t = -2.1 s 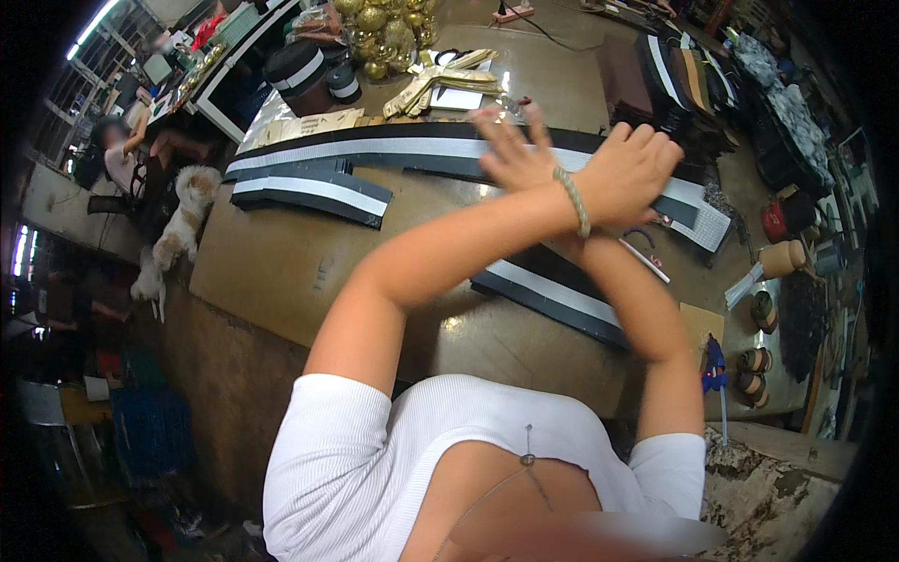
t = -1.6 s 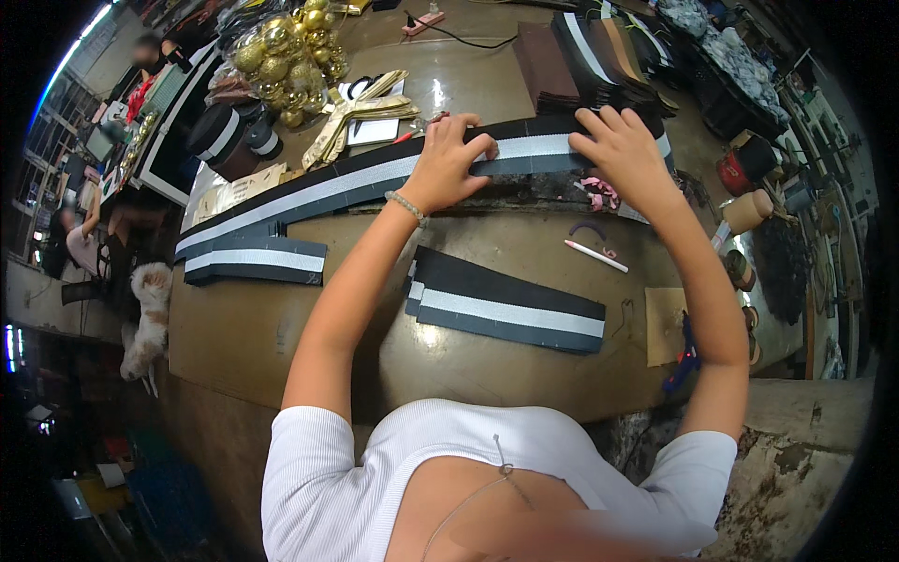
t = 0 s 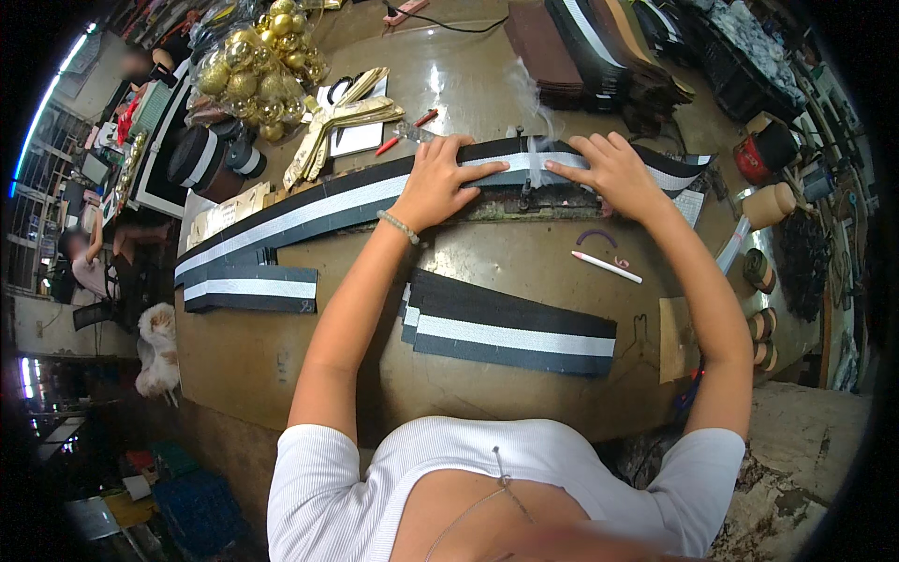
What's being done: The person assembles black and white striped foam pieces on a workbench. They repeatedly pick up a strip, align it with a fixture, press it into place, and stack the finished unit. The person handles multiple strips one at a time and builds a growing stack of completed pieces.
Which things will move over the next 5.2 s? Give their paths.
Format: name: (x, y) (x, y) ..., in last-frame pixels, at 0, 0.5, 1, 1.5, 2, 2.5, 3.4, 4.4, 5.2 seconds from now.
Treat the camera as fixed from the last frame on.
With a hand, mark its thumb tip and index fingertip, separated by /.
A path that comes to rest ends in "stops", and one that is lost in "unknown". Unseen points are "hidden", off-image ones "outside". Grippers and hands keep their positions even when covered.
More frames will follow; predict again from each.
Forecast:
long black and white striped strap: (377, 191) (370, 194) (363, 198) (347, 201) (320, 212) (312, 215) (339, 207) (377, 189) (371, 193)
short striped strap piece: hidden hidden hidden (619, 178) (625, 195) (704, 309) (527, 333) stops
left hand: (473, 189)/(504, 166) (468, 186)/(505, 166) (462, 191)/(503, 164) (466, 194)/(503, 165) (464, 203)/(501, 173) (458, 168)/(481, 116) (585, 264)/(563, 181) (479, 189)/(502, 164) (476, 193)/(503, 167)
right hand: (597, 191)/(546, 163) (602, 198)/(548, 164) (594, 184)/(557, 161) (589, 181)/(558, 168) (589, 204)/(568, 184) (675, 345)/(666, 290) (529, 169)/(499, 140) (579, 180)/(555, 158) (579, 178)/(547, 163)

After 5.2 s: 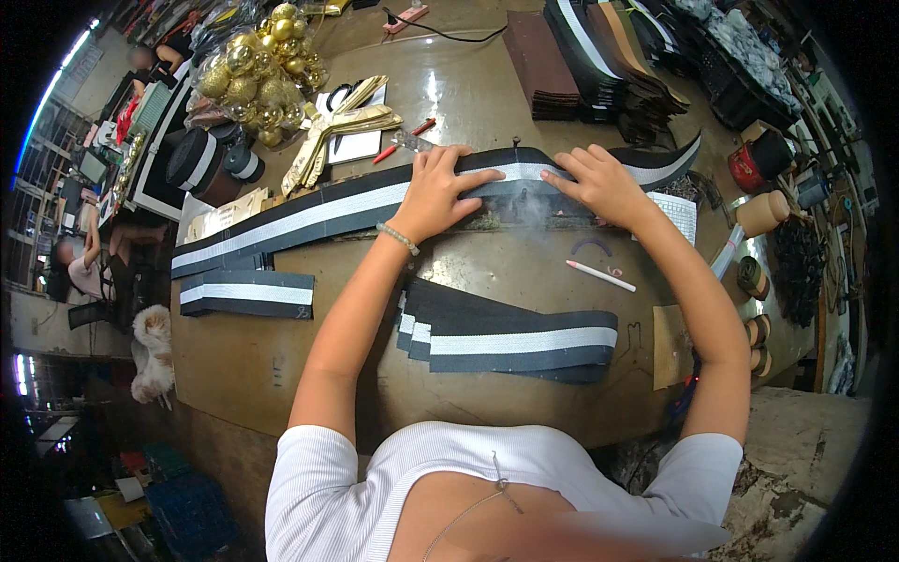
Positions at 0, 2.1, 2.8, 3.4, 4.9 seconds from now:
long black and white striped strap: (368, 201) (337, 212) (306, 226) (340, 227) (373, 194)
short striped strap piece: hidden (619, 199) (532, 349) stops
left hand: (472, 202)/(500, 176) (455, 213)/(498, 185) (442, 173)/(460, 105) (600, 265)/(623, 201) (472, 197)/(501, 177)
right hand: (575, 188)/(543, 172) (570, 210)/(560, 189) (468, 366)/(448, 323) (481, 203)/(467, 167) (575, 183)/(543, 166)

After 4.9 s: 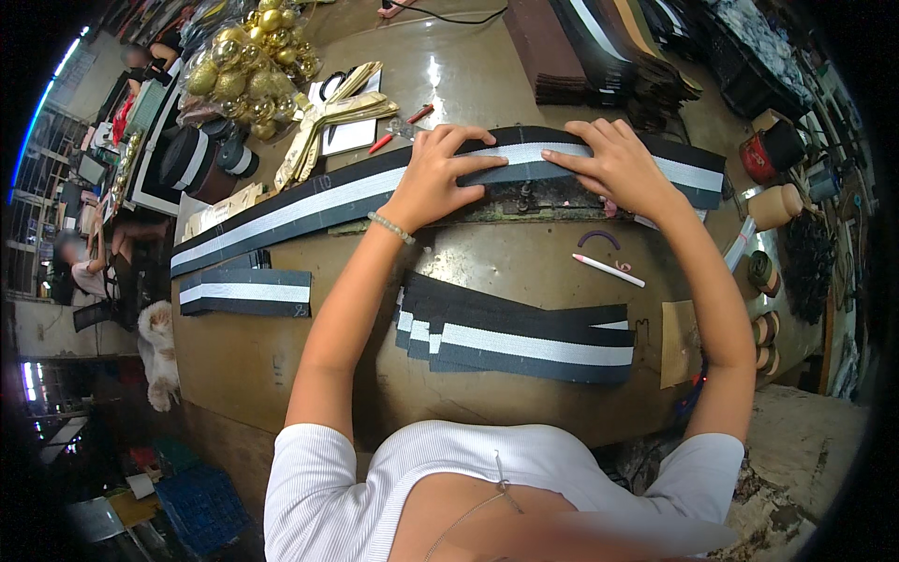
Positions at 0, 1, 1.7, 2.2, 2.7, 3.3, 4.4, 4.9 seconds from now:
long black and white striped strap: (368, 187) (356, 195) (352, 194) (344, 199) (330, 208) (313, 213) (352, 190) (354, 189)
short striped strap piece: hidden hidden hidden (624, 178) (626, 202) (624, 318) (525, 337) (525, 337)
left hand: (473, 187)/(503, 165) (476, 195)/(505, 172) (464, 184)/(502, 150) (464, 192)/(502, 155) (463, 202)/(499, 168) (460, 182)/(487, 132) (469, 184)/(486, 149) (468, 189)/(508, 162)
right hand: (581, 171)/(547, 154) (583, 173)/(545, 159) (589, 171)/(552, 150) (587, 182)/(552, 163) (587, 210)/(560, 183) (588, 343)/(571, 307) (587, 169)/(567, 138) (584, 180)/(549, 157)

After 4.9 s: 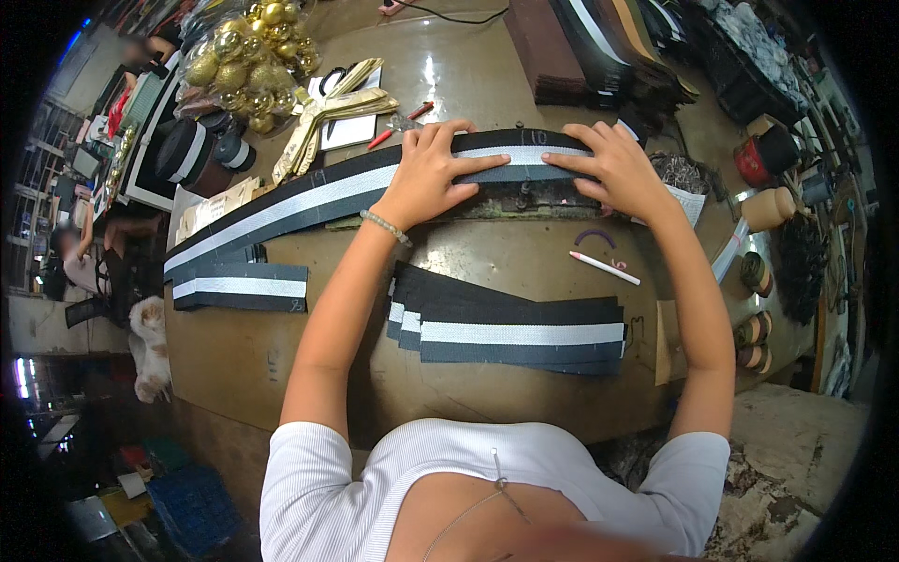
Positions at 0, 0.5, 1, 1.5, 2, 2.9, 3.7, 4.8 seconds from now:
long black and white striped strap: (354, 184) (357, 186) (355, 188) (353, 188) (341, 192) (334, 198) (320, 203) (327, 212)
short striped strap piece: hidden hidden hidden hidden hidden (589, 179) (591, 189) (532, 331)
left hand: (467, 186)/(508, 160) (465, 186)/(504, 162) (464, 186)/(502, 165) (459, 181)/(498, 165) (456, 174)/(494, 161) (450, 193)/(494, 162) (454, 203)/(493, 177) (442, 203)/(453, 186)
right hand: (582, 180)/(548, 156) (577, 181)/(543, 159) (579, 180)/(553, 168) (590, 177)/(543, 160) (593, 179)/(551, 156) (586, 194)/(554, 173) (600, 209)/(565, 192) (456, 347)/(456, 293)

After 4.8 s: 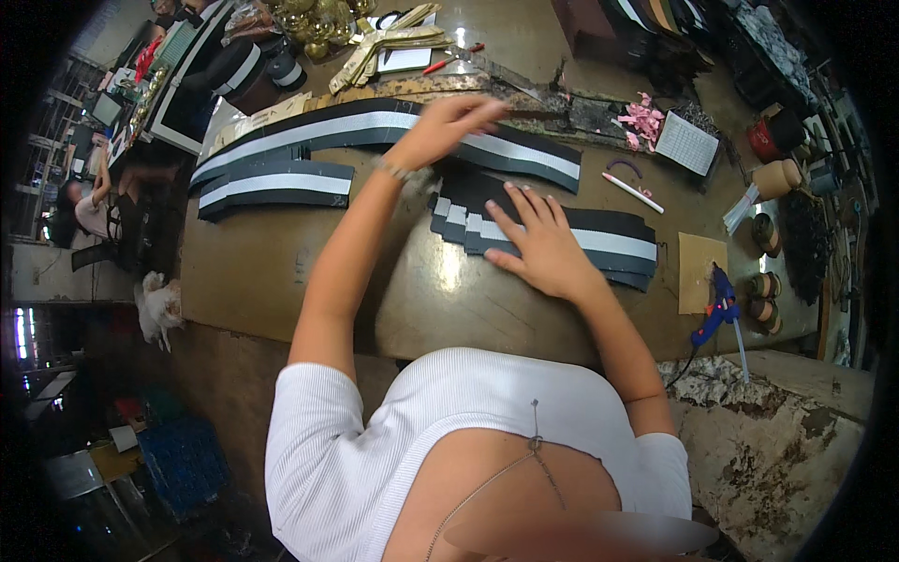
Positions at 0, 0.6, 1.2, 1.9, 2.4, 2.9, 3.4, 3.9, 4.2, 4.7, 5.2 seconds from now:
long black and white striped strap: (379, 121) (358, 123) (383, 142) (396, 135) (396, 135) (396, 135) (396, 135) (396, 135) (396, 135) (396, 135) (381, 136)
stack of striped strap pieces: (545, 239) (536, 247) (534, 259) (505, 246) (500, 263) (488, 255) (480, 218) (475, 225) (475, 233) (397, 270) (249, 276)
short striped strap piece: (567, 240) (551, 251) hidden hidden hidden hidden hidden hidden hidden hidden hidden
left hand: (494, 115)/(501, 108) (428, 148)/(430, 117) (483, 135)/(477, 129) (440, 261)/(444, 229) (441, 270)/(440, 227) (415, 260)/(406, 242) (412, 242)/(381, 205) (399, 229)/(382, 210) (418, 234)/(374, 196) (317, 269)/(299, 247) (267, 257)/(241, 247)
right hand: (494, 252)/(498, 199) (527, 263)/(551, 227) (540, 274)/(504, 249) (560, 260)/(567, 231) (554, 266)/(567, 173) (574, 258)/(594, 235) (567, 249)/(593, 208) (566, 225)/(578, 205) (549, 235)/(580, 201) (525, 220)/(542, 192) (463, 170)/(482, 137)

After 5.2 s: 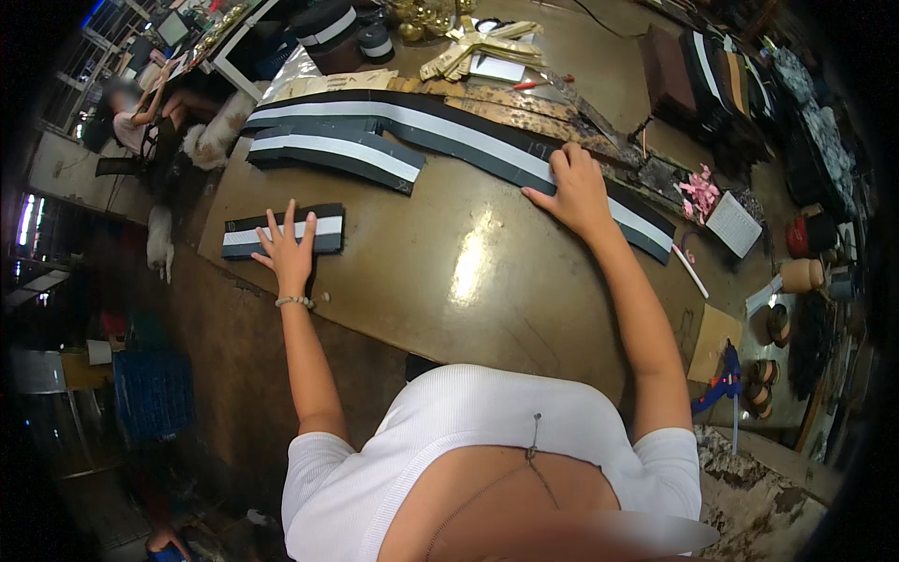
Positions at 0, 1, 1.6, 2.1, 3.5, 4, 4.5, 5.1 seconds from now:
long black and white striped strap: (464, 136) (561, 81) (537, 101) (530, 105) (505, 104) (495, 105) (482, 107) (469, 109)
short striped strap piece: hidden hidden hidden hidden hidden (704, 190) (701, 202) (708, 225)
left hand: (306, 219)/(281, 202) (648, 140)/(687, 127) (590, 136)/(629, 136) (587, 148)/(624, 144) (581, 140)/(621, 139) (579, 142)/(615, 139) (584, 146)/(610, 139) (579, 153)/(600, 142)
right hand: (527, 191)/(555, 166) (775, 200)/(773, 151) (677, 172)/(660, 145) (677, 176)/(656, 151) (681, 179)/(663, 153) (683, 206)/(658, 159) (678, 195)/(656, 173) (679, 221)/(669, 192)

